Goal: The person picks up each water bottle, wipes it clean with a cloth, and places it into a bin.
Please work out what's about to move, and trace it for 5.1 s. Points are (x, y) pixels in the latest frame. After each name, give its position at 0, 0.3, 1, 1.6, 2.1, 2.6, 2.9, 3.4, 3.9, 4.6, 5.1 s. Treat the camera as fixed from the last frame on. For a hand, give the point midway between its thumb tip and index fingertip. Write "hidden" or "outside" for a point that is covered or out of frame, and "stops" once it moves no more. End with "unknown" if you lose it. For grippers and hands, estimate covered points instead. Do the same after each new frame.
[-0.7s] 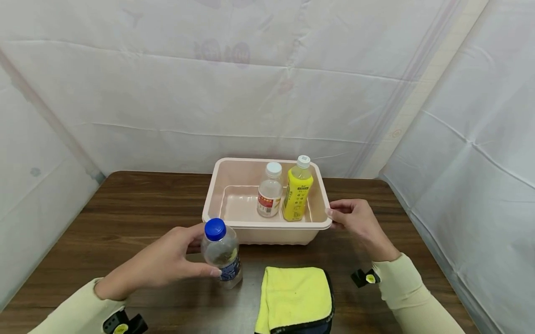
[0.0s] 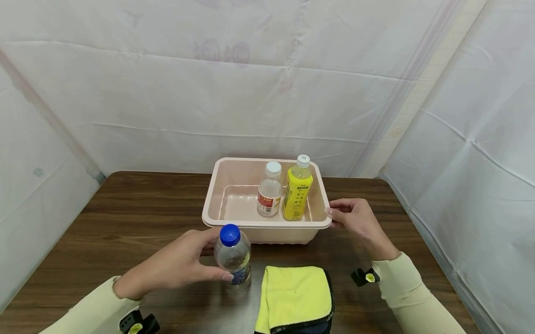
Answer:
clear Pepsi bottle with blue cap: (234, 258) (239, 258) (244, 259) stops
yellow cloth with black trim: (295, 300) (295, 300) (295, 300) (295, 300) (295, 300) (295, 300) (295, 300) (295, 300) (295, 300) (291, 298) (276, 300)
left hand: (231, 260) (237, 260) (243, 258) stops
right hand: (320, 208) (321, 209) (320, 208) (320, 207) (316, 212) (305, 231) (291, 250) (278, 271) (271, 287) (267, 308) (269, 297)

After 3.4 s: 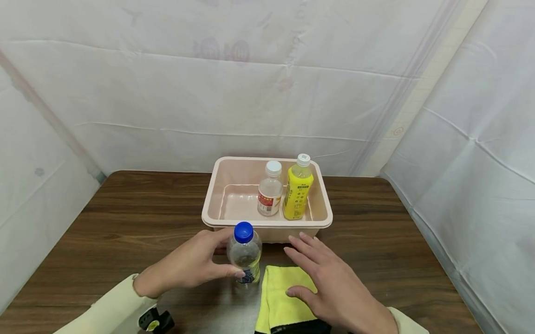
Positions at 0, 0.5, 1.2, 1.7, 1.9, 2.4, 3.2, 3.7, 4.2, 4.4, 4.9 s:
clear Pepsi bottle with blue cap: (245, 257) (245, 257) (245, 257) (245, 256) (245, 256) (241, 251) (244, 252) (248, 254) (252, 252) stops
yellow cloth with black trim: (288, 302) (288, 302) (291, 297) (275, 299) (267, 273) (251, 255) (259, 260) (269, 281) (273, 279) (274, 273) (279, 250)
left hand: (243, 258) (242, 258) (242, 259) (242, 257) (242, 257) (240, 251) (241, 253) (243, 251) (251, 248) (249, 245) (249, 241)
right hand: (278, 271) (271, 287) (267, 308) (269, 297) (272, 271) (257, 245) (267, 254) (263, 268) (270, 269) (276, 265) (273, 243)

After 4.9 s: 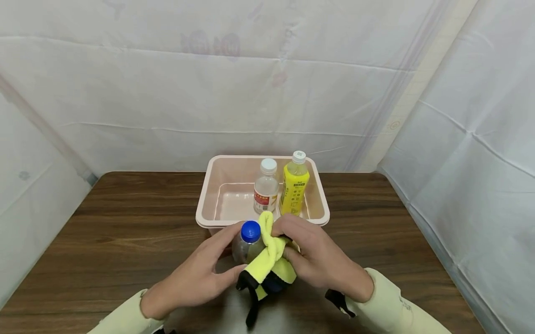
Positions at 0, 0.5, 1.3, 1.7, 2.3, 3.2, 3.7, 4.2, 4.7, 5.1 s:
clear Pepsi bottle with blue cap: (248, 251) (248, 252) (254, 253) (252, 251) (254, 257) (253, 257) (253, 257) (254, 261) (252, 265) (252, 269)
yellow cloth with black trim: (269, 262) (268, 272) (271, 279) (273, 261) (271, 285) (278, 267) (275, 268) (276, 280) (273, 287) (293, 310)
left hand: (244, 243) (248, 244) (249, 245) (252, 241) (250, 244) (254, 247) (250, 248) (257, 252) (254, 258) (254, 263)
right hand: (269, 244) (270, 258) (276, 265) (275, 243) (274, 267) (283, 251) (272, 250) (276, 263) (268, 261) (281, 297)

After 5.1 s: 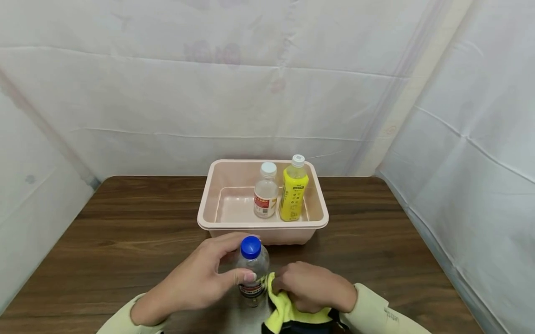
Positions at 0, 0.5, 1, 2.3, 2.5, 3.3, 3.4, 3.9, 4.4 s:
clear Pepsi bottle with blue cap: (252, 269) (251, 269) (251, 267) (253, 268) (254, 268) (252, 269) (252, 268) (250, 266) (244, 262)
yellow cloth with black trim: (293, 311) (295, 302) (297, 298) stops
left hand: (254, 264) (252, 263) (254, 259) (256, 260) (256, 260) (255, 262) (255, 262) (252, 259) (243, 258)
right hand: (281, 299) (281, 295) (267, 318) (291, 256) (296, 246) (315, 208) (317, 202) (314, 198) (315, 199)

